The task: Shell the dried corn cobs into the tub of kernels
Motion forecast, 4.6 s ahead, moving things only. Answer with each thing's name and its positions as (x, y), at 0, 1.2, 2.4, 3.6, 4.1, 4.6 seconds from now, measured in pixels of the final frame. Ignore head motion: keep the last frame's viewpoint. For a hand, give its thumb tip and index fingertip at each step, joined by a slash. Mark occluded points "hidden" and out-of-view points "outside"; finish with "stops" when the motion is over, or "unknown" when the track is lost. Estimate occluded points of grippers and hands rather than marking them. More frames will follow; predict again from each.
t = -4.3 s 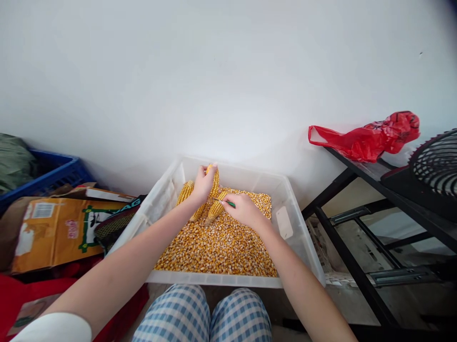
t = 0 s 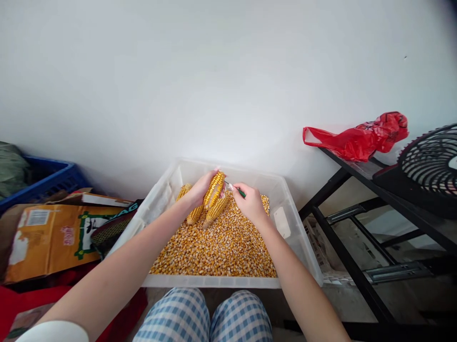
dried yellow corn cob: (214, 190) (213, 195) (208, 198) (210, 195) (207, 200) (210, 195)
left hand: (219, 170)/(228, 176) (225, 178)/(224, 186) (222, 182)/(223, 194) (221, 176)/(223, 184) (224, 188)/(221, 195) (220, 176)/(222, 184)
right hand: (233, 189)/(229, 190) (233, 193)/(230, 198) (235, 189)/(233, 194) (228, 194)/(224, 198) (227, 200)/(227, 205) (227, 192)/(224, 197)

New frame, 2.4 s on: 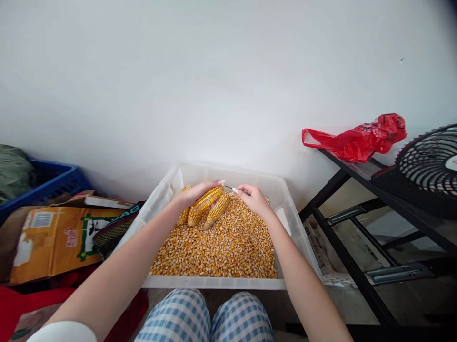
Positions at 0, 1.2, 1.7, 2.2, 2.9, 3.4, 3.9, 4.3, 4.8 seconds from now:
left hand: (222, 184)/(223, 196) (221, 178)/(223, 185) (224, 190)/(221, 196) (220, 178)/(222, 185) (224, 184)/(223, 197) (220, 177)/(224, 188) (219, 177)/(222, 186) (222, 178)/(223, 188) (227, 191)/(223, 198)
right hand: (235, 190)/(233, 195) (228, 195)/(224, 200) (227, 201)/(227, 206) (227, 193)/(224, 198) (229, 197)/(227, 203) (228, 193)/(226, 199) (229, 193)/(227, 199) (228, 195)/(225, 200) (229, 202)/(230, 207)

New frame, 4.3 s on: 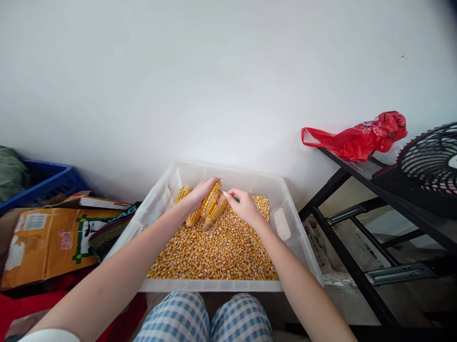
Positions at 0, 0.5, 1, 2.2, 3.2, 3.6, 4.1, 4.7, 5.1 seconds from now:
small green-handled screwdriver: (233, 197) (232, 197) (221, 196) (231, 195) (225, 196) (224, 195) (226, 195) stops
left hand: (221, 178)/(222, 188) (226, 191)/(221, 199) (215, 179)/(215, 185) (226, 182)/(230, 192) (207, 175)/(215, 181) (208, 176)/(217, 181) (208, 176)/(215, 182) (212, 178)/(219, 185) (219, 179)/(226, 187)
right hand: (227, 195)/(223, 200) (227, 202)/(229, 207) (221, 201)/(219, 203) (223, 199)/(226, 190) (209, 212)/(219, 203) (218, 200)/(217, 205) (215, 200)/(219, 203) (215, 202)/(216, 196) (214, 206)/(218, 193)

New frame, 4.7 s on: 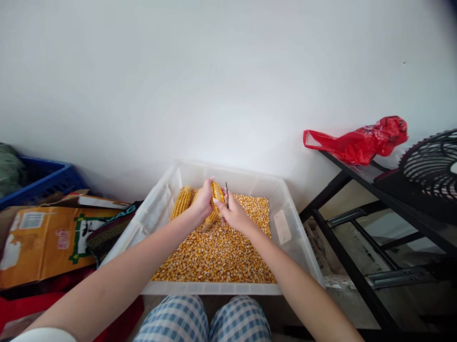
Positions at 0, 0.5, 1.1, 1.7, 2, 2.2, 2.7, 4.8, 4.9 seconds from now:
dried yellow corn cob: (217, 196) (221, 199) (223, 202) (224, 203) (225, 202) (224, 206) (224, 207) (214, 197) (216, 196)
small green-handled screwdriver: (227, 196) (231, 195) (232, 194) (234, 193) (235, 193) (234, 193) (237, 191) (230, 193) (229, 196)
left hand: (214, 178)/(221, 186) (221, 179)/(228, 188) (226, 182)/(228, 189) (226, 183)/(227, 189) (225, 181)/(228, 188) (224, 179)/(226, 191) (227, 181)/(229, 193) unknown
right hand: (217, 203)/(218, 197) (216, 207)/(220, 194) (219, 204)/(225, 202) (222, 199)/(227, 201) (222, 198)/(228, 200) (222, 197)/(232, 203) (226, 194)/(231, 198) (219, 200)/(219, 201) (211, 209)/(217, 197)

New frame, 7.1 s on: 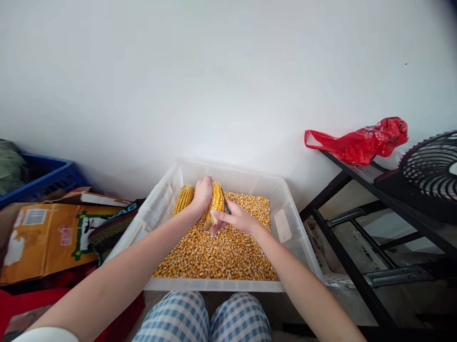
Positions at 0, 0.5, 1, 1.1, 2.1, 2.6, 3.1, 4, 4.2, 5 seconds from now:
small green-handled screwdriver: (227, 205) (227, 198) (233, 193) (234, 194) (233, 194) (236, 192) (236, 192) (239, 191) stops
left hand: (211, 178)/(212, 184) (209, 173)/(216, 181) (214, 170)/(222, 181) (216, 170)/(223, 180) (224, 175)/(227, 184) (223, 174)/(231, 186) (225, 174)/(234, 186) (229, 177)/(239, 183) (228, 177)/(238, 184) (225, 175)/(237, 178)
right hand: (215, 215)/(215, 211) (212, 208)/(216, 203) (221, 197)/(220, 199) (220, 198)/(220, 198) (221, 202)/(222, 199) (224, 199)/(231, 200) (222, 201)/(222, 194) (227, 194)/(230, 197) (227, 196)/(233, 199) (230, 194)/(235, 199)

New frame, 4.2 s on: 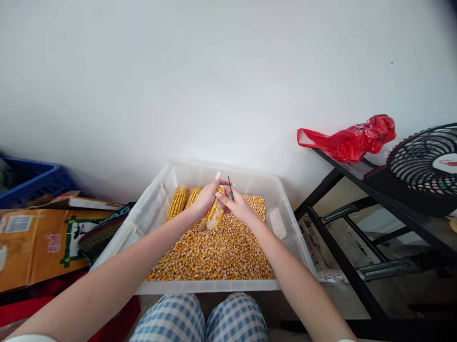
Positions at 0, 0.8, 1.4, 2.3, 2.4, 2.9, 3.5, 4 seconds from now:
right hand: (219, 196)/(226, 199) (222, 194)/(228, 199) (226, 187)/(225, 197) (225, 189)/(226, 197) (224, 190)/(227, 198) (220, 193)/(224, 197) (221, 192)/(223, 197) (224, 190)/(224, 191)

